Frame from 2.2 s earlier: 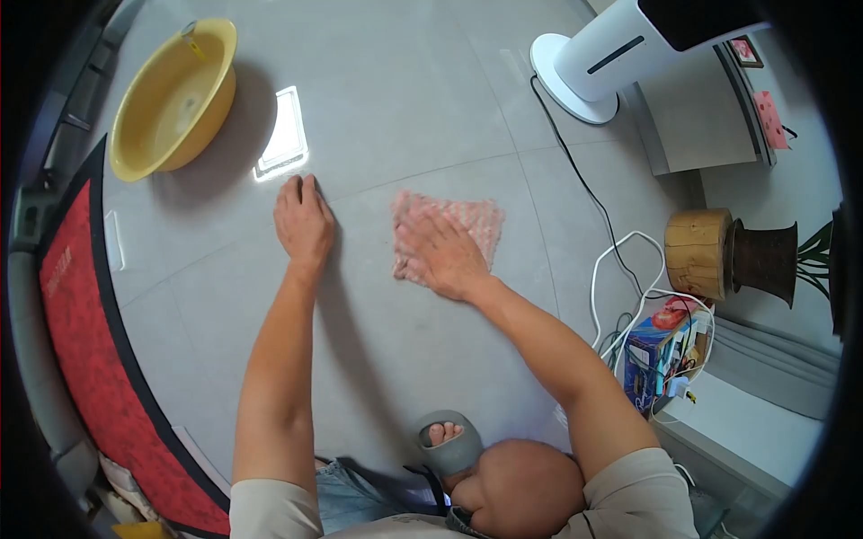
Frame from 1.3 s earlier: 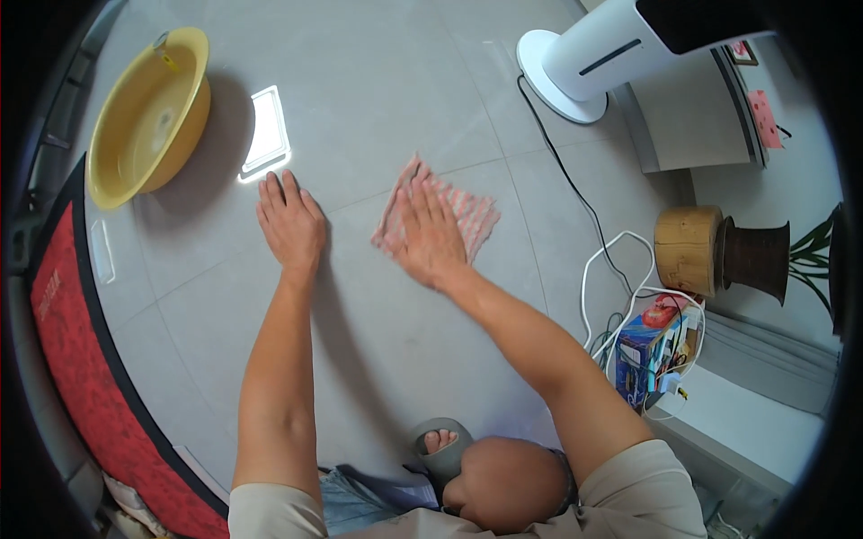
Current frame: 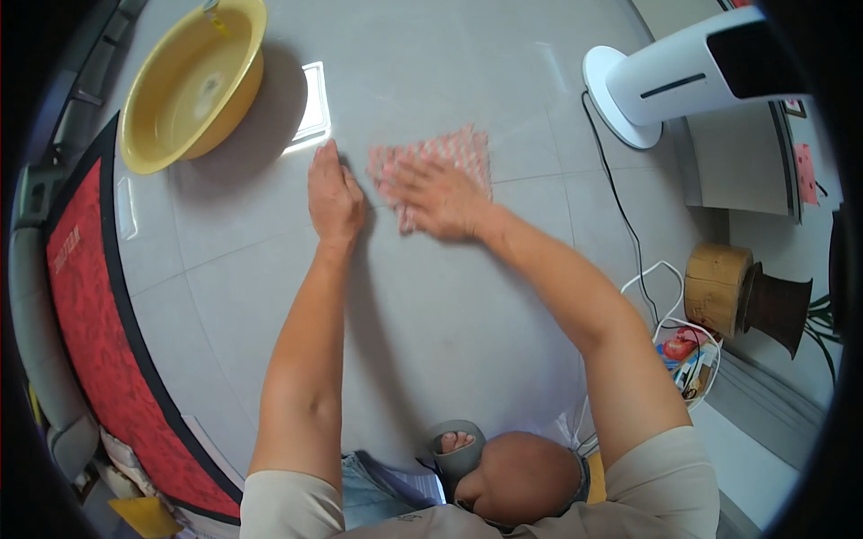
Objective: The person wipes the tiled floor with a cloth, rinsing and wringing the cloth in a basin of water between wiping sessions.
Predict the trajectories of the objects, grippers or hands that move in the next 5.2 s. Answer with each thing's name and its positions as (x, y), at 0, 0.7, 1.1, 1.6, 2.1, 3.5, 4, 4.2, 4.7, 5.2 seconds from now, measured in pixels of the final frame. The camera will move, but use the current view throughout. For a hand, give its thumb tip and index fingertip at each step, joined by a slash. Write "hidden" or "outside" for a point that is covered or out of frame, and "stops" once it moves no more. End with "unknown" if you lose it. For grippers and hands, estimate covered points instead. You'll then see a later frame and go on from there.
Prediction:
pink checked cloth: (431, 178) (557, 209) (554, 208) (536, 213) (521, 217) (544, 191) (517, 312) (527, 282) (439, 246) (488, 250)
left hand: (342, 170)/(334, 141) (395, 211)/(388, 185) (395, 210)/(389, 184) (392, 212)/(388, 185) (391, 215)/(389, 187) (391, 213)/(388, 186) (382, 216)/(380, 190) (343, 256)/(331, 230) (338, 265)/(325, 239) (313, 282)/(299, 259)
right hand: (410, 214)/(386, 186) (522, 193)/(524, 179) (514, 195)/(514, 182) (500, 198)/(507, 183) (487, 201)/(493, 183) (504, 168)/(530, 143) (481, 303)/(510, 270) (492, 267)/(518, 234) (392, 261)/(394, 217) (445, 237)/(464, 199)

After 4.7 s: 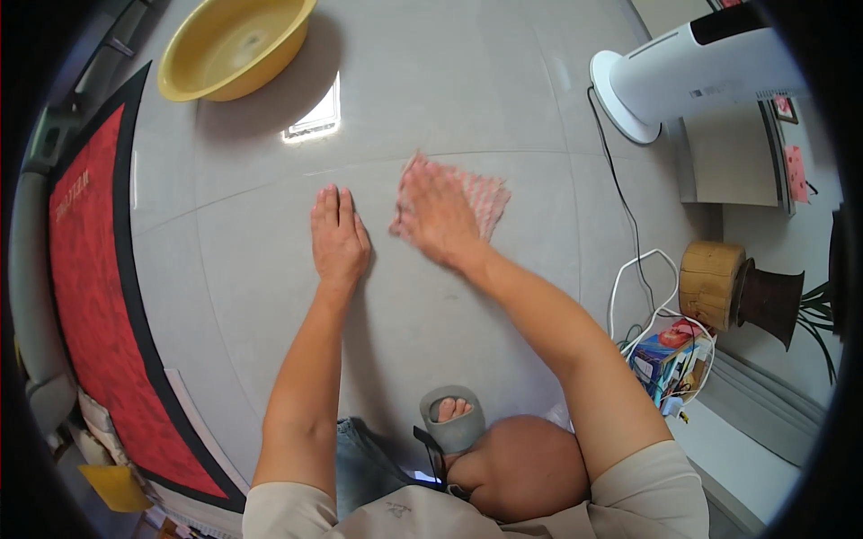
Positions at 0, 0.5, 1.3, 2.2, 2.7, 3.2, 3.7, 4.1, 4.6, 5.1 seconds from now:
pink checked cloth: (452, 205) (497, 214) (411, 264) (338, 270) (353, 302) (379, 280) (336, 204) (349, 321) (405, 206) (383, 327)
left hand: (353, 214)/(343, 188) (325, 229)/(315, 205) (331, 243)/(321, 217) (274, 299)/(276, 281) (285, 264)/(290, 241) (254, 268)/(243, 243) (253, 268)/(242, 244) (248, 257)/(242, 236) (266, 232)/(248, 212) (261, 230)/(243, 211)
right hand: (406, 215)/(412, 174) (457, 199)/(477, 165) (385, 283)/(370, 252) (326, 303)/(304, 271) (381, 338)/(366, 315) (348, 253)/(387, 227) (315, 229)/(300, 191) (330, 344)/(316, 306) (386, 185)/(405, 153) (356, 326)/(355, 290)

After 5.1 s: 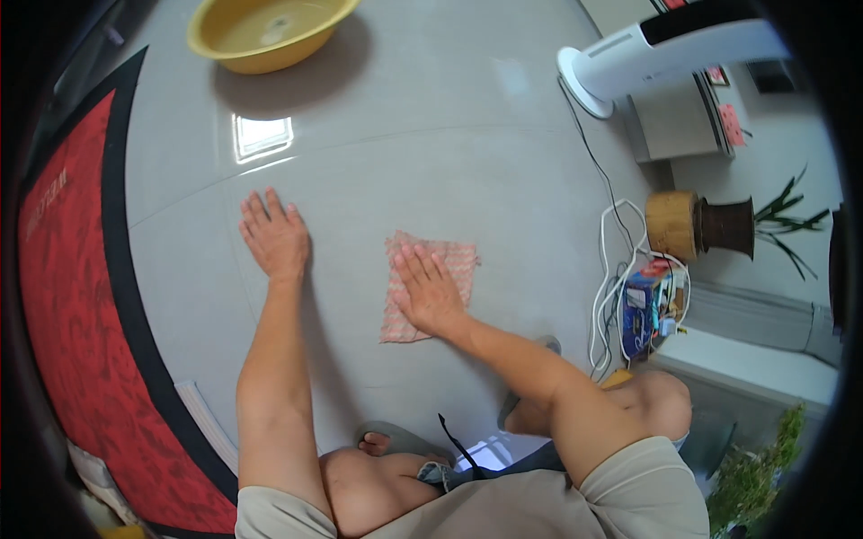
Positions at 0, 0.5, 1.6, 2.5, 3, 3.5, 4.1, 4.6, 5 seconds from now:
pink checked cloth: (427, 286) (467, 181) (514, 208) (537, 230) (518, 238) (521, 256) (542, 249) (552, 179) (544, 234)
left hand: (288, 208)/(267, 190) (373, 212)/(370, 184) (428, 224)/(433, 198) (473, 209)/(479, 186) (474, 209)/(481, 187) (470, 208)/(477, 186) (465, 205)/(476, 185) (477, 191)/(488, 174) (474, 188)/(484, 172)
right hand: (399, 291)/(397, 254) (445, 163)/(463, 137) (499, 187)/(522, 171) (521, 212)/(540, 193) (498, 224)/(513, 198) (503, 245)/(523, 222) (533, 225)/(556, 216) (547, 157)/(563, 150) unknown

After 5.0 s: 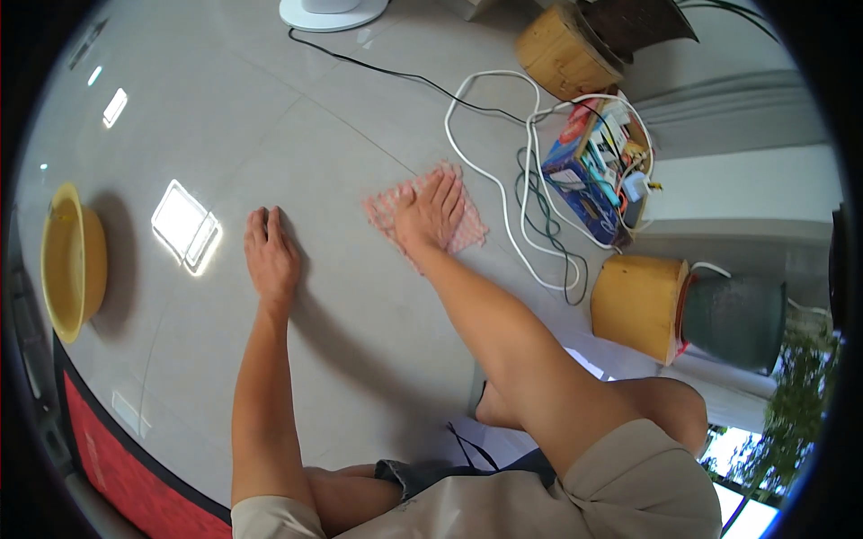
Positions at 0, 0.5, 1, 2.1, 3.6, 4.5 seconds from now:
pink checked cloth: (396, 201) (435, 288) (457, 264) (425, 206) (478, 287) (493, 290)
left hand: (278, 232)/(274, 208) (338, 241)/(337, 216) (332, 249)/(332, 222) (337, 216)/(322, 194) (379, 254)/(375, 235) (496, 237)/(488, 225)

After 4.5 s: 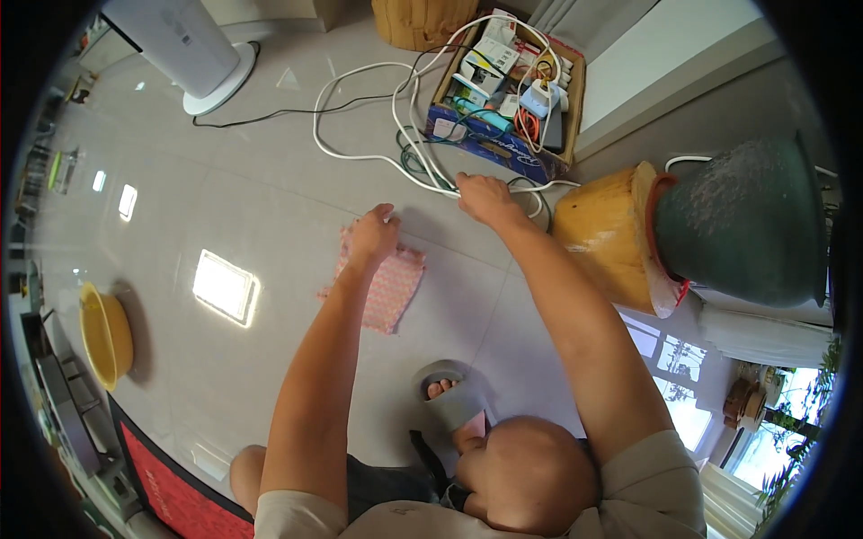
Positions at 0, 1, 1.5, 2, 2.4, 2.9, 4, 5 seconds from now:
pink checked cloth: (380, 280) (380, 280) (380, 280) (380, 280) (380, 280) (380, 280) (432, 232) (466, 229)
bunch of white and green cables: (429, 162) (443, 93) (439, 85) (448, 89) (460, 78) (444, 98) stops
left hand: (394, 221)/(390, 212) (396, 159)/(392, 140) (369, 186)/(369, 171) (425, 159)/(410, 126) (426, 114)/(413, 83) (343, 197)/(345, 168) (340, 229)/(335, 208) (352, 233)/(344, 208)
right hand: (471, 194)/(466, 189) (463, 102)/(465, 97) (468, 92)/(470, 90) (484, 129)/(491, 112) (502, 112)/(499, 106) (420, 196)/(416, 179) (422, 219)/(447, 192) (470, 223)/(461, 212)

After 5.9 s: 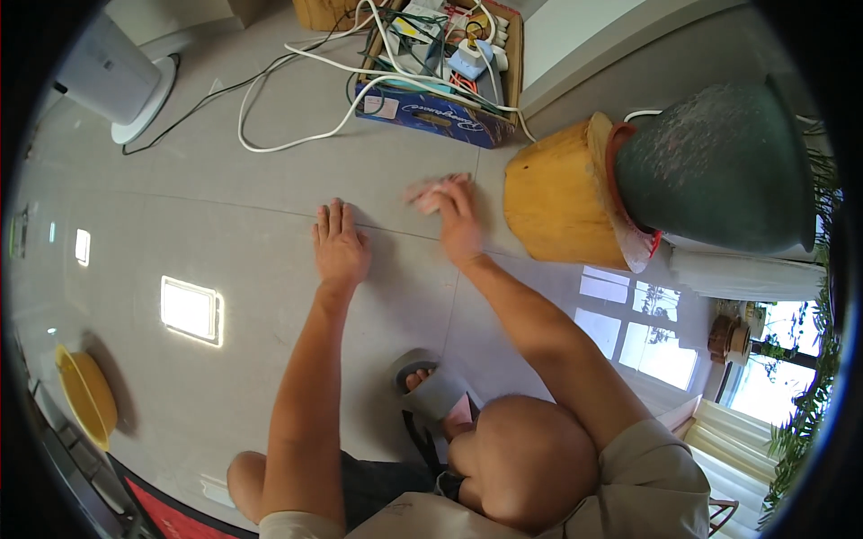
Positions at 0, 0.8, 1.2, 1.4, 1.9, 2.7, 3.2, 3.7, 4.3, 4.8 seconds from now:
pink checked cloth: (440, 195) (415, 213) (451, 174) (390, 226) (435, 160) (410, 225) (424, 217) (403, 237) (438, 246) (450, 215)
left hand: (356, 234)/(344, 204) (330, 249)/(331, 221) (330, 256)/(330, 226) (322, 254)/(327, 222) (294, 267)/(285, 237) (289, 281)/(283, 249) (297, 282)/(292, 248) (317, 275)/(313, 241) (327, 272)/(322, 236) (324, 266)/(319, 231)
right hand: (439, 209)/(430, 197) (426, 220)/(417, 208) (433, 194)/(431, 167) (380, 256)/(374, 231) (414, 180)/(419, 151) (392, 255)/(394, 220) (430, 241)/(418, 216) (403, 262)/(394, 239) (428, 271)/(422, 246) (434, 235)/(438, 210)

